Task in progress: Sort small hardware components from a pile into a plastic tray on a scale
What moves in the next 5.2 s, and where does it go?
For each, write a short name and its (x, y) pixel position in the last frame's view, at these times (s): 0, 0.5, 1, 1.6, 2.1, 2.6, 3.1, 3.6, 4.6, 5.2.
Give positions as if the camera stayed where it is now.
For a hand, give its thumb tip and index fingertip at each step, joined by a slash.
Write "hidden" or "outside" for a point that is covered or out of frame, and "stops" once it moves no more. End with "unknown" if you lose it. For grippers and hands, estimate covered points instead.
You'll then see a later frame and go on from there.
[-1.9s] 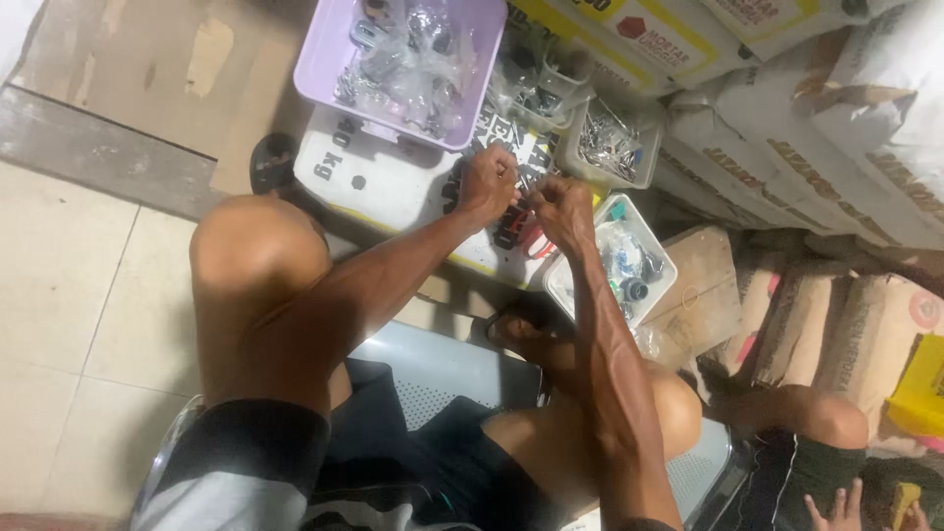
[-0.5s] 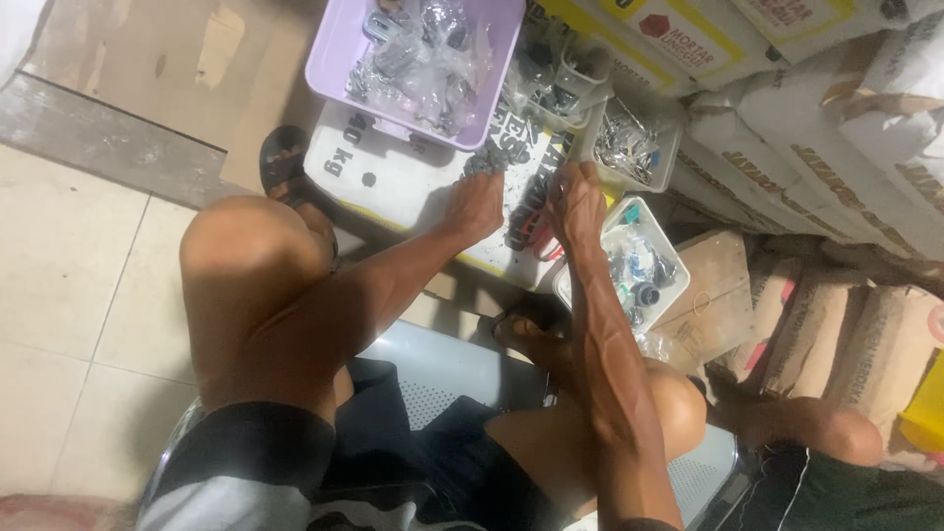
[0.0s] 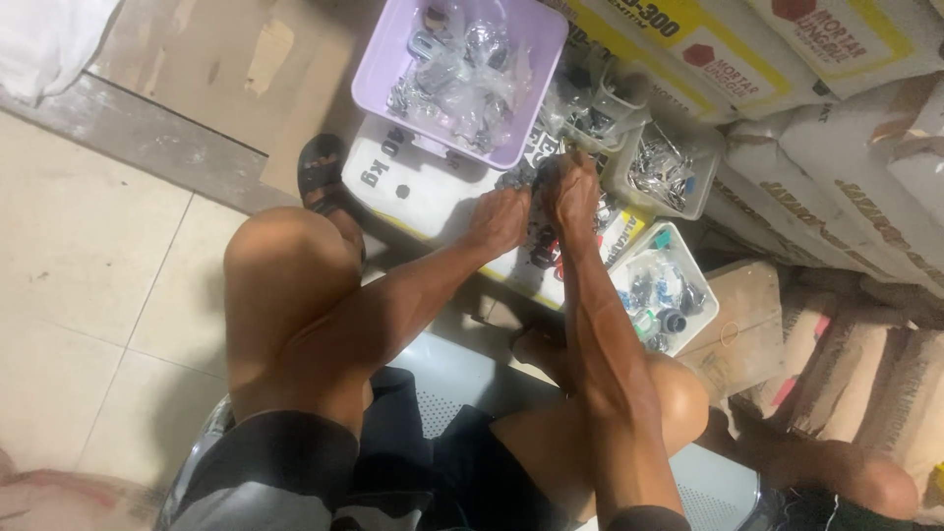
small metal screw: hidden hidden (588, 182) (596, 193) (568, 191) (568, 200) (594, 174) (597, 183) hidden hidden
left hand: (527, 207)/(519, 209) (517, 190)/(518, 189) (533, 193)/(532, 192) (535, 182)/(529, 197) (551, 189)/(558, 183) (561, 200)/(567, 200) (579, 173)/(585, 168) (587, 185)/(597, 179) (511, 200)/(513, 198) (553, 204)/(553, 206)
right hand: (547, 174)/(551, 161) (539, 195)/(539, 181) (585, 190)/(581, 185) (586, 201)/(582, 199) (576, 205)/(567, 199) (568, 211)/(570, 208) (603, 197)/(610, 172) (608, 188)/(601, 188) (543, 201)/(544, 192) (581, 197)/(584, 203)

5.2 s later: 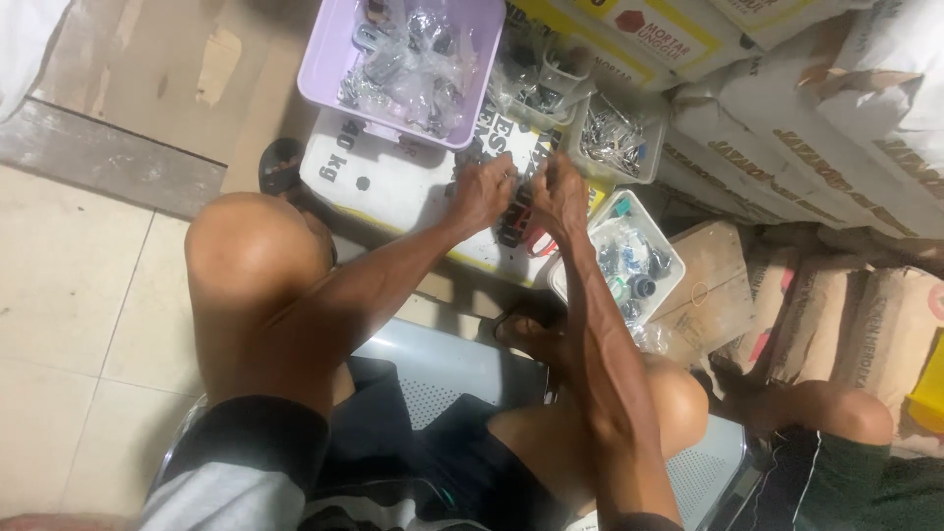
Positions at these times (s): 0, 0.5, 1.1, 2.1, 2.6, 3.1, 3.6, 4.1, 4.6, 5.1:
small metal screw: hidden hidden hidden hidden hidden hidden (546, 195) (559, 166) (567, 138) (580, 142)
left hand: (511, 180)/(512, 182) (517, 155)/(522, 148) (512, 156)/(519, 154) (506, 166)/(506, 164) (500, 187)/(499, 195) (507, 180)/(506, 176) (507, 181)/(510, 179) (538, 170)/(541, 179) (547, 145)/(546, 158) (578, 145)/(577, 145)
right hand: (538, 172)/(542, 177) (533, 180)/(535, 181) (528, 184)/(532, 187) (556, 186)/(562, 182) (565, 184)/(560, 184) (542, 202)/(545, 204) (546, 198)/(544, 194) (563, 168)/(569, 158) (571, 146)/(566, 131) (580, 150)/(587, 145)

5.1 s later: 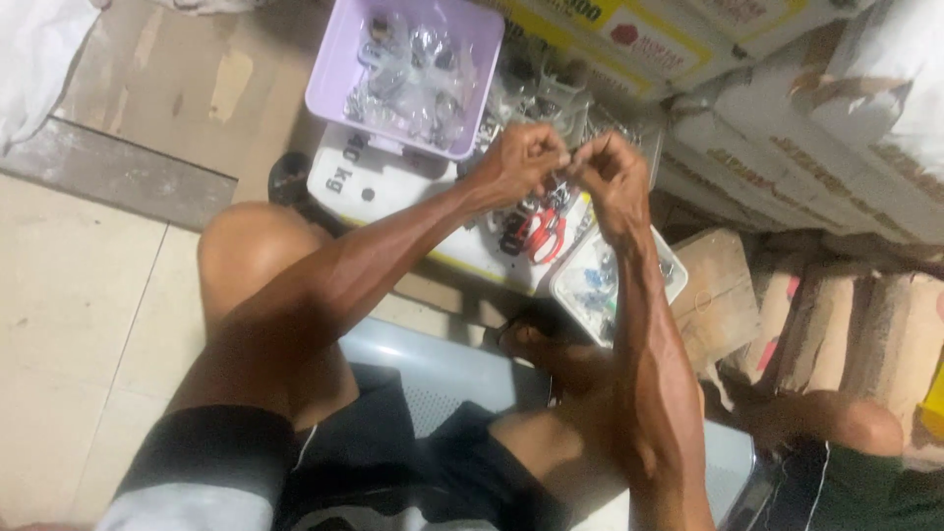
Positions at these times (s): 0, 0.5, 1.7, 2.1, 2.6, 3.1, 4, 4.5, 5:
small metal screw: hidden hidden (548, 189) (549, 172) (551, 159) hidden hidden hidden hidden
left hand: (569, 159)/(568, 160) (519, 122)/(521, 124) (541, 193)/(550, 190) (527, 179)/(524, 194) (554, 150)/(543, 153) (511, 128)/(509, 130) (514, 122)/(519, 127) (522, 184)/(515, 179) (523, 175)/(531, 168)
right hand: (571, 165)/(578, 159) (537, 188)/(535, 185) (565, 191)/(565, 189) (558, 173)/(556, 172) (553, 165)/(555, 158) (527, 187)/(531, 181) (567, 220)/(569, 193) (540, 210)/(542, 203) (541, 194)/(540, 195)

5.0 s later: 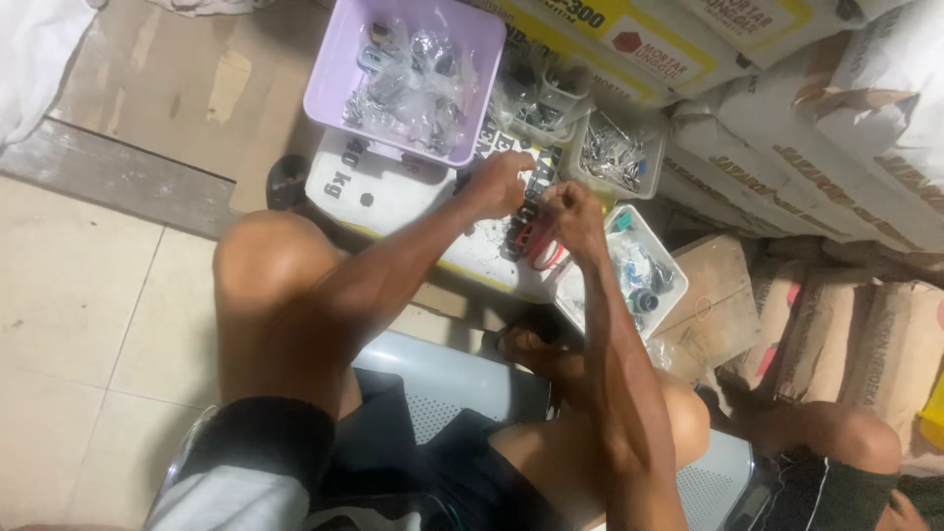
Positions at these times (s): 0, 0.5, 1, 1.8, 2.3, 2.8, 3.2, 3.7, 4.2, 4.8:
small metal screw: (544, 196) (536, 178) (533, 180) (536, 181) hidden hidden hidden hidden hidden hidden
left hand: (525, 178)/(533, 172) (519, 190)/(519, 195) (529, 184)/(528, 180) (527, 189)/(524, 190) (488, 193)/(488, 184) (482, 192)/(484, 190) (488, 192)/(488, 197) (489, 194)/(489, 198) (515, 188)/(535, 181) (515, 192)/(508, 202)
right hand: (544, 198)/(543, 199) (537, 187)/(537, 186) (532, 178)/(537, 177) (532, 189)/(537, 187) (558, 189)/(555, 191) (523, 190)/(524, 193) (511, 189)/(507, 189) (542, 205)/(540, 196) (541, 189)/(541, 187) (546, 179)/(545, 170)

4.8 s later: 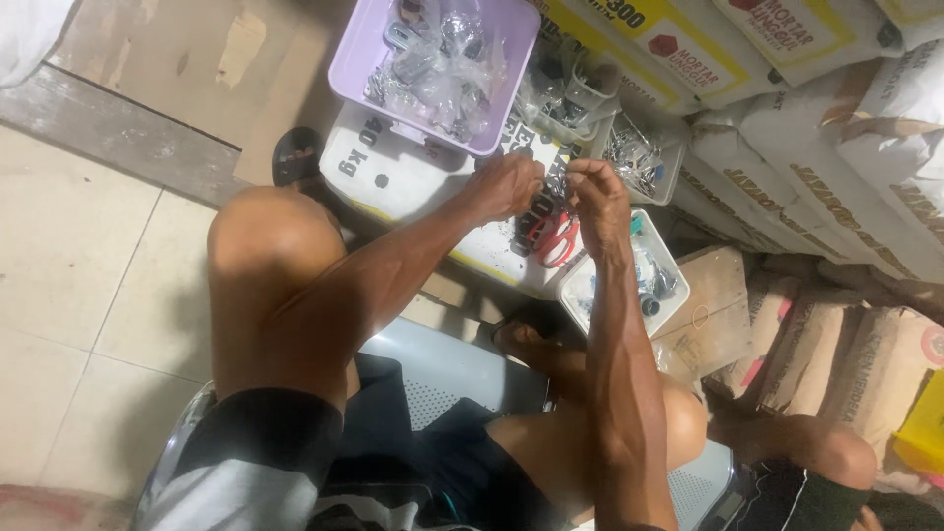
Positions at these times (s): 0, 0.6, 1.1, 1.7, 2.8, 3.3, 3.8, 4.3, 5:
small metal screw: (562, 174) (543, 187) hidden hidden hidden hidden hidden hidden hidden
left hand: (535, 187)/(527, 196) (529, 191)/(523, 198) (518, 183)/(511, 187) (504, 208)/(504, 211) (516, 207)/(514, 214) (542, 196)/(558, 182) (545, 194)/(544, 198) (547, 186)/(547, 182) (508, 189)/(506, 187)
right hand: (571, 176)/(571, 168) (546, 193)/(544, 186) (544, 197)/(548, 183) (575, 197)/(571, 190) (566, 211)/(571, 206) (574, 205)/(571, 202) (567, 195)/(567, 185) (548, 197)/(553, 185) (555, 199)/(560, 187)

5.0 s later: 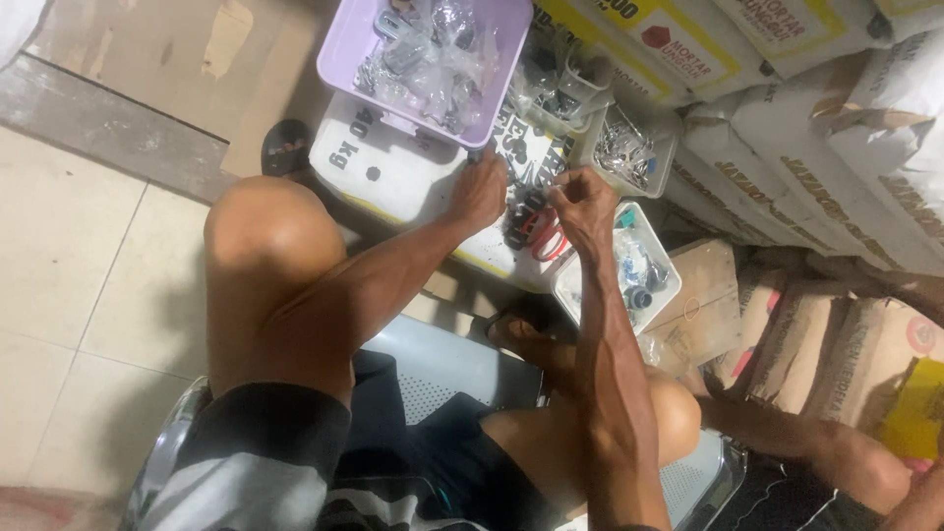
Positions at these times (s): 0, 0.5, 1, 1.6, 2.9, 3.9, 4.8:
left hand: (501, 183)/(499, 181) (505, 184)/(503, 191) (524, 179)/(532, 173) (524, 176)/(520, 198) (500, 184)/(496, 183) (511, 185)/(504, 193) (532, 184)/(527, 188)
right hand: (549, 193)/(554, 181) (541, 217)/(549, 197) (553, 201)/(556, 196) (545, 197)/(550, 183) (539, 195)/(539, 189) (560, 207)/(567, 202) (558, 192)/(562, 173)

